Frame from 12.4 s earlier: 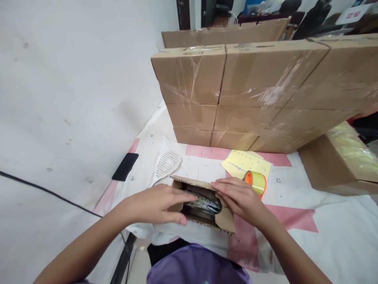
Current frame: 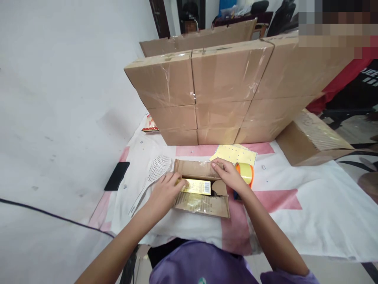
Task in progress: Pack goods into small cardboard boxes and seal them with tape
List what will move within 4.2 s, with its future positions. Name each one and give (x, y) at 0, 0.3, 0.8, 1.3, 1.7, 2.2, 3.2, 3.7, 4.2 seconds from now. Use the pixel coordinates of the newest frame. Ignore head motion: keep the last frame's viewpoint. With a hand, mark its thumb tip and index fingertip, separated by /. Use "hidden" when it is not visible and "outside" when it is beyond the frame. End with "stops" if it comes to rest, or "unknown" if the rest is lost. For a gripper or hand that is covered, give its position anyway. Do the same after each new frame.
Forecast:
orange and blue tape dispenser: (244, 177) (244, 177) (244, 177) (244, 177) (242, 182) (230, 179) (205, 152) (203, 160) (268, 181)
small cardboard box with shiny taped flaps: (201, 189) (198, 192) (198, 197) (197, 195) (201, 187) (196, 187) stops
left hand: (179, 187)/(185, 187) (189, 204)/(183, 197) (191, 212)/(183, 201) (191, 212)/(193, 190) (194, 201)/(200, 186) (214, 207)/(214, 188) (198, 209)/(199, 218) (204, 217)/(205, 224) (158, 214)/(160, 217)
right hand: (212, 164)/(211, 169) (212, 166)/(210, 169) (213, 174)/(209, 176) (234, 187)/(230, 181) (238, 179)/(238, 177) (244, 179)/(229, 184) (221, 131)/(212, 146) (208, 130)/(199, 146) (290, 168)/(271, 175)

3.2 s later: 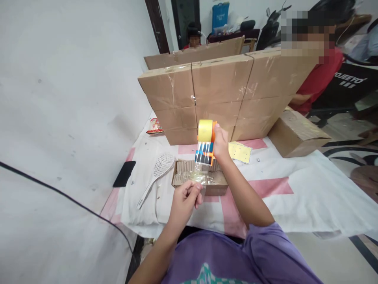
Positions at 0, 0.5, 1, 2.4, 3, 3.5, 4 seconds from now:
orange and blue tape dispenser: (206, 142) (204, 146) (258, 164) (249, 165) stops
left hand: (201, 184)/(203, 193) (207, 193)/(208, 200) (168, 195)/(168, 200) (196, 179)/(193, 173) (198, 179)/(193, 170) (195, 194)/(199, 182) (194, 202)/(199, 193)
right hand: (217, 122)/(211, 136) (207, 120)/(201, 135) (273, 149)/(261, 159) (194, 160)/(200, 163) (198, 160)/(202, 162) (198, 161)/(205, 157) (204, 158)/(209, 158)

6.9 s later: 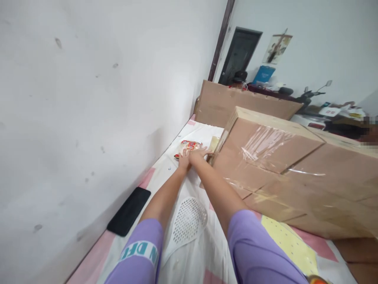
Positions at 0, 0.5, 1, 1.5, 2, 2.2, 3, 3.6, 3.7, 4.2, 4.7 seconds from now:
red and clear snack bag: hidden (181, 153) (152, 187) outside outside outside outside outside outside outside outside
small cardboard box with olive taped flap: (213, 147) (206, 144) (188, 175) outside outside outside outside outside outside outside outside
right hand: (181, 153)/(193, 148) (193, 148)/(197, 142) (174, 205)/(168, 181) outside outside outside outside outside outside outside outside

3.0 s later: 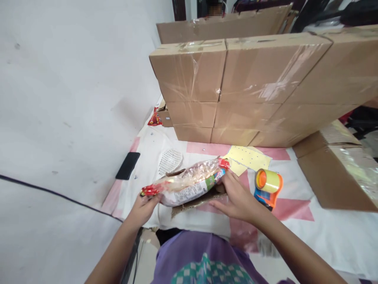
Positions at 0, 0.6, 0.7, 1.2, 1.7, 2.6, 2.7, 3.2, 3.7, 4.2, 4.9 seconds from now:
red and clear snack bag: (188, 182) (204, 173) (205, 174) (209, 173) (214, 172) (201, 175) (203, 170) (201, 172) (216, 182) (217, 186) (217, 182)
small cardboard box with olive taped flap: (200, 199) (203, 189) (203, 190) (207, 188) (209, 185) (198, 179) (197, 176) (195, 176) (210, 185) (211, 193) (209, 190)
left hand: (160, 192)/(161, 190) (180, 169)/(178, 172) (184, 168)/(181, 170) (181, 173)/(186, 169) (181, 175)/(182, 176) (168, 177)/(178, 150) (169, 170)/(174, 149) (169, 166)/(183, 161) (189, 181)/(205, 176) (197, 185)/(212, 184) (201, 183)/(211, 182)
right hand: (211, 199)/(216, 187) (220, 193)/(232, 194) (221, 194)/(233, 195) (223, 193)/(233, 194) (225, 195)/(232, 194) (218, 194)/(219, 188) (217, 193)/(217, 187) (222, 194)/(216, 190) (239, 203)/(235, 202) (240, 206)/(236, 203) (238, 198)/(234, 194)

